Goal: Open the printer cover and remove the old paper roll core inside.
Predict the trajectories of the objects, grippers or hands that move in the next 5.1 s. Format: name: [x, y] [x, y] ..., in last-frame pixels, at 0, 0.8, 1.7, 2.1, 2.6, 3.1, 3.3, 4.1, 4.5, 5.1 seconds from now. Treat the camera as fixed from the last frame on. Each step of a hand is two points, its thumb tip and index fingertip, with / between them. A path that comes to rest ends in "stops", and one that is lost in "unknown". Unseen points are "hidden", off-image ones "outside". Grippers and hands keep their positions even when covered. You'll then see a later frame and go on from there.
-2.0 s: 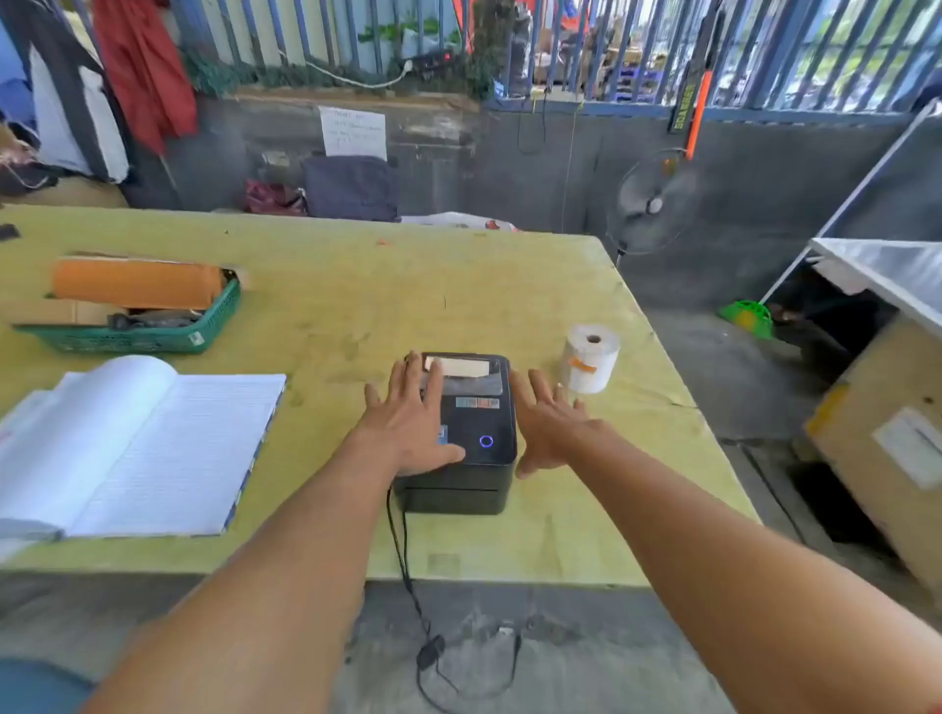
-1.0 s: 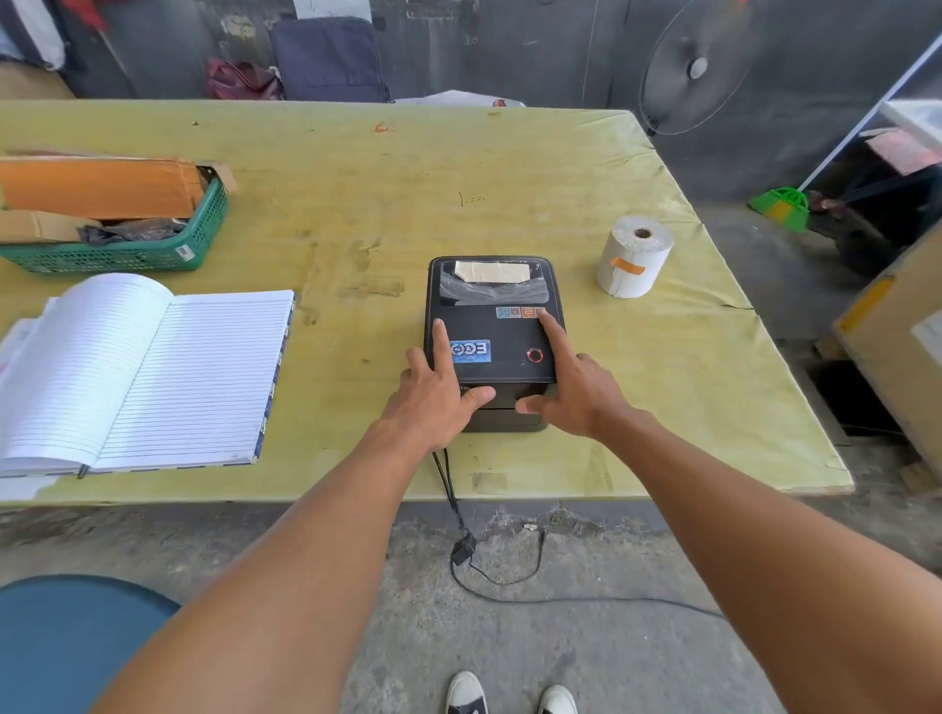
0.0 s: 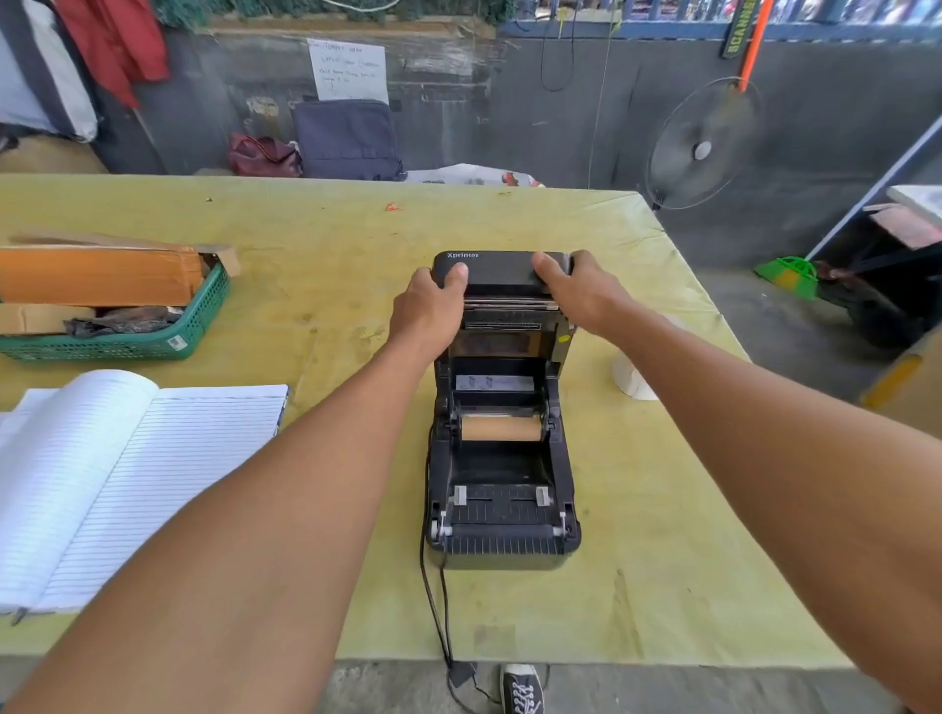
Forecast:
brown cardboard core: [500, 428] [501, 429] [549, 398] [623, 473] [682, 486] [687, 450] [690, 452] [642, 441] [667, 423] [687, 515]
black holder spindle: hidden hidden [589, 405] [682, 486] [729, 491] [725, 447] [728, 453] [720, 522] [723, 532] [723, 532]
black holder end plate: [546, 424] [547, 427] [595, 404] [726, 488] [744, 517] [747, 528] stops
black holder end plate: [456, 424] [457, 428] [499, 364] [565, 438] [629, 461] [634, 432] [639, 430] [594, 430] [618, 431] [635, 487]
left hand: [456, 264]/[438, 285] [432, 433]/[436, 382] [523, 368]/[511, 378] [587, 443]/[577, 451] [651, 467]/[641, 477] [659, 441]/[654, 448] [662, 440]/[657, 448] [610, 438]/[614, 443] [631, 428]/[641, 432] [640, 485]/[637, 484]
right hand: [539, 251]/[564, 270] [553, 438]/[558, 407] [586, 391]/[577, 408] [708, 480]/[711, 502] [735, 523]/[767, 515] [718, 450]/[712, 463] [717, 448]/[716, 463] [687, 455]/[691, 458] [692, 411]/[684, 426] [655, 488]/[666, 479]

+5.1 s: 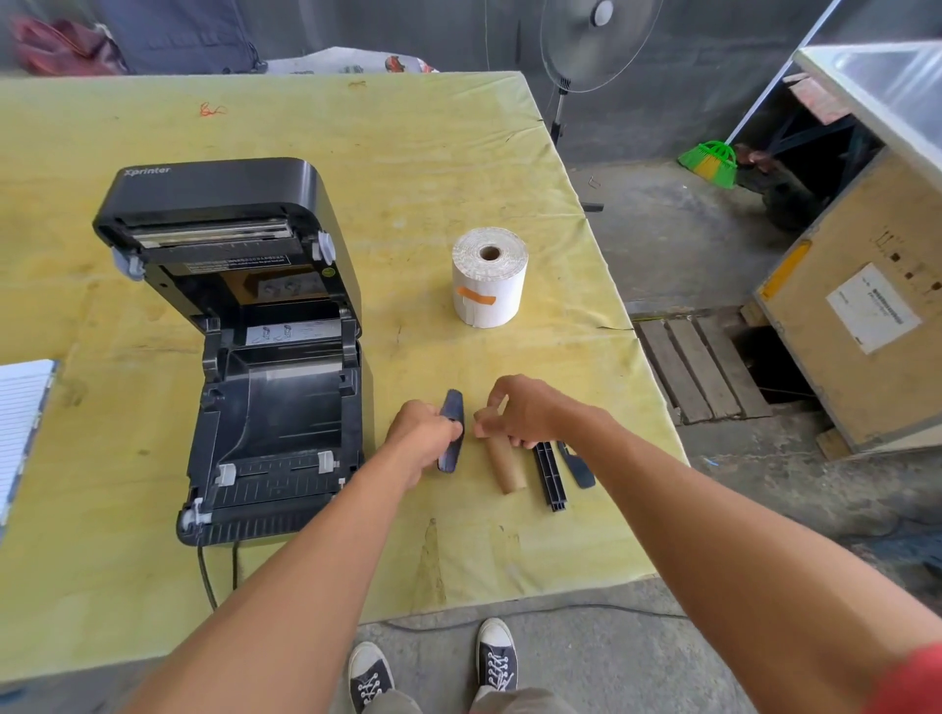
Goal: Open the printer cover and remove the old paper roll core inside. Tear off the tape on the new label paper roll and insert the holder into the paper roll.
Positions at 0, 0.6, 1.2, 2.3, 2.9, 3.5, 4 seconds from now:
black holder end plate: [450, 430] [442, 462] stops
white label paper roll: [489, 277] [489, 277] [487, 276] [488, 273] [500, 277] [500, 307] [517, 303]
orange tape strip: [475, 296] [475, 296] [475, 296] [478, 238] [477, 232] [464, 254] [542, 200]
left hand: [459, 426]/[456, 426] [436, 457]/[419, 430] [442, 292]/[452, 236] [490, 214]/[477, 241] [450, 248]/[463, 255] [445, 238]/[470, 272] [474, 226]/[488, 274]
right hand: [472, 429]/[493, 414] [485, 423]/[503, 410] [509, 338]/[530, 309] [515, 295]/[508, 257] [505, 277]/[539, 231] [463, 274]/[464, 251] [552, 195]/[541, 209]

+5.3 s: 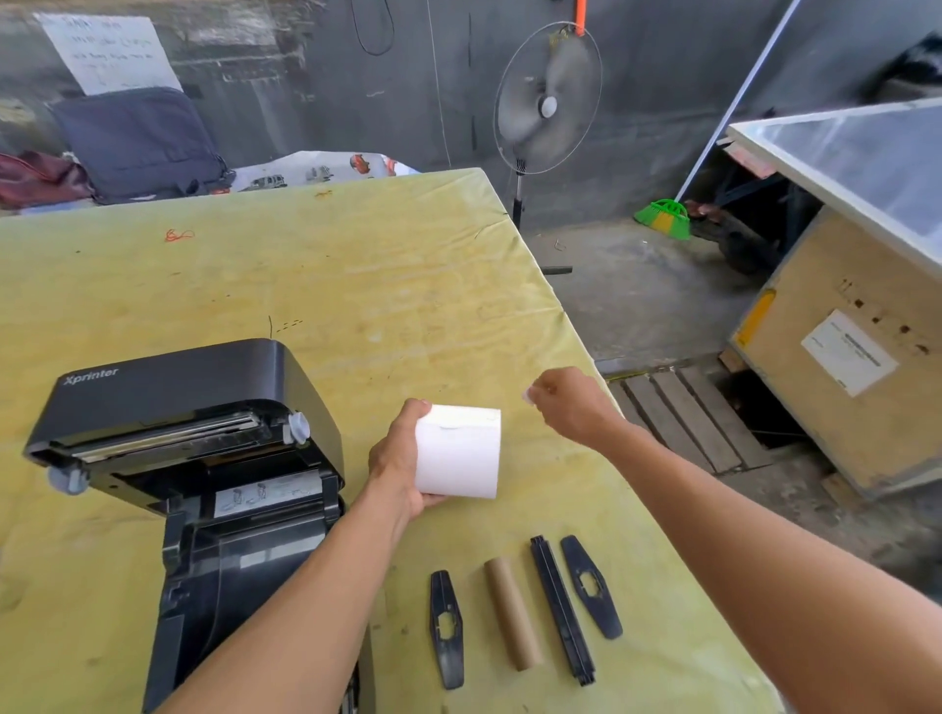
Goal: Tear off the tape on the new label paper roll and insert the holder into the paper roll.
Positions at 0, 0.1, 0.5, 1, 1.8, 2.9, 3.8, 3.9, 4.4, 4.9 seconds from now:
black holder spindle: [562, 609] [562, 609] [562, 609] [562, 609] [562, 609] [562, 609] [586, 402] [591, 360] [569, 368] [531, 356]
white label paper roll: [458, 452] [445, 451] [439, 445] [463, 483] [472, 662] [457, 473] [434, 424] [434, 418] [433, 403] [398, 392]
orange tape strip: [530, 395] [531, 405] [533, 447] [533, 452] [533, 462] stops
left hand: [437, 408]/[436, 428] [424, 407]/[424, 426] [415, 403]/[418, 419] [454, 426]/[460, 428] [517, 559]/[543, 610] [415, 464]/[437, 453] [389, 406]/[419, 400] [387, 399]/[418, 389] [386, 382]/[418, 376] [347, 373]/[385, 364]
right hand: [534, 390]/[532, 404] [536, 418]/[533, 429] [540, 474]/[551, 491] [494, 455]/[480, 438] [482, 621]/[497, 598] [566, 559]/[569, 546] [620, 363]/[631, 351] [639, 330]/[661, 316] [623, 331]/[661, 328] [594, 330]/[600, 322]

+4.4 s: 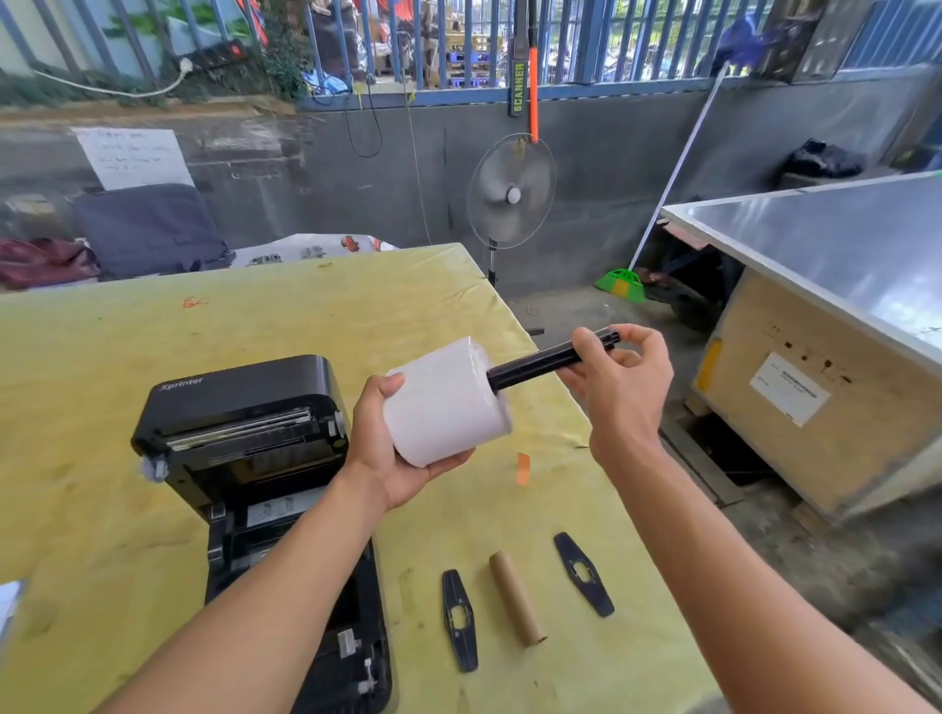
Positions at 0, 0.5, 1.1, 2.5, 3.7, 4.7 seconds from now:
black holder spindle: [548, 361] [520, 354] [530, 391] [498, 389] hidden hidden
black holder end plate: [583, 573] [583, 573] [583, 573] [581, 577] [527, 382] [573, 390]
white label paper roll: [446, 402] [418, 394] [470, 405] [453, 406] [474, 400] [526, 427]
left hand: [411, 383]/[432, 384] [381, 376]/[406, 375] [436, 382]/[458, 385] [425, 388]/[432, 391] [448, 378]/[455, 385] [509, 402]/[510, 411]
right hand: [583, 332]/[609, 329] [563, 333]/[567, 329] [538, 382]/[528, 389] [558, 567]/[569, 533] [537, 365]/[516, 353] [548, 384]/[552, 415]

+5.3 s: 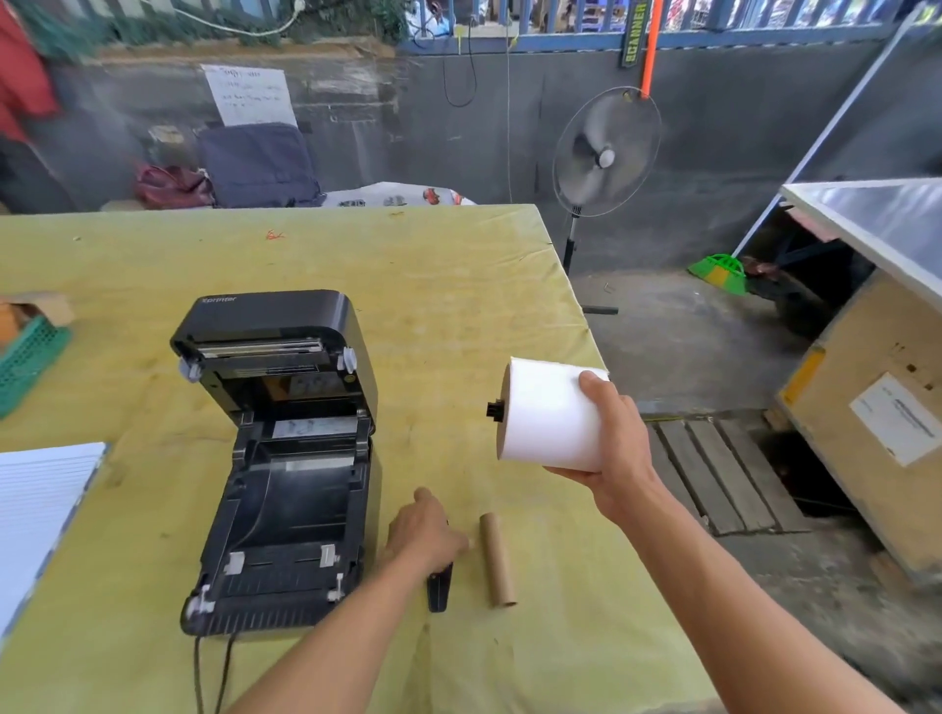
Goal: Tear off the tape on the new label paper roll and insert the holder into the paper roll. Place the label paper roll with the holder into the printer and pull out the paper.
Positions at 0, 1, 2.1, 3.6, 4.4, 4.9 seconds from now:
black holder end plate: [439, 580] [458, 392] [402, 396] hidden hidden hidden
white label paper roll: [553, 414] [511, 396] [464, 404] [279, 450] [280, 465] [283, 466]
left hand: [465, 546]/[430, 515] [452, 402]/[474, 389] [434, 389]/[427, 436] [251, 446]/[263, 454] [254, 468]/[258, 476] [254, 464]/[266, 459]
right hand: [579, 380]/[577, 400] [535, 357]/[540, 380] [492, 393]/[502, 388] [280, 454]/[305, 446] [282, 477]/[322, 438] [301, 472]/[354, 428]

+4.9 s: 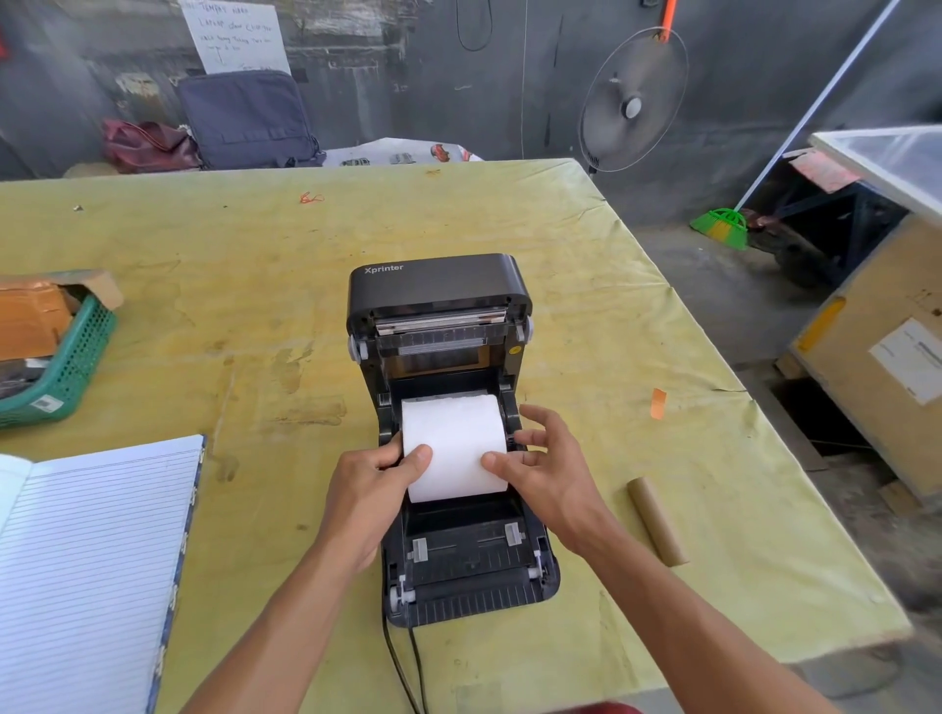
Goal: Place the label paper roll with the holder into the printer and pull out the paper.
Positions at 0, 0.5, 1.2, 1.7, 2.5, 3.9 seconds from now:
left hand: [424, 446]/[423, 441] [429, 464]/[433, 467] [444, 492]/[430, 382] [437, 521]/[436, 441] [431, 507]/[434, 470] [434, 533]/[428, 544]
right hand: [484, 451]/[517, 401] [484, 469]/[503, 429] [480, 489]/[467, 395] [483, 498]/[475, 432] [479, 490]/[479, 449] [517, 537]/[509, 540]

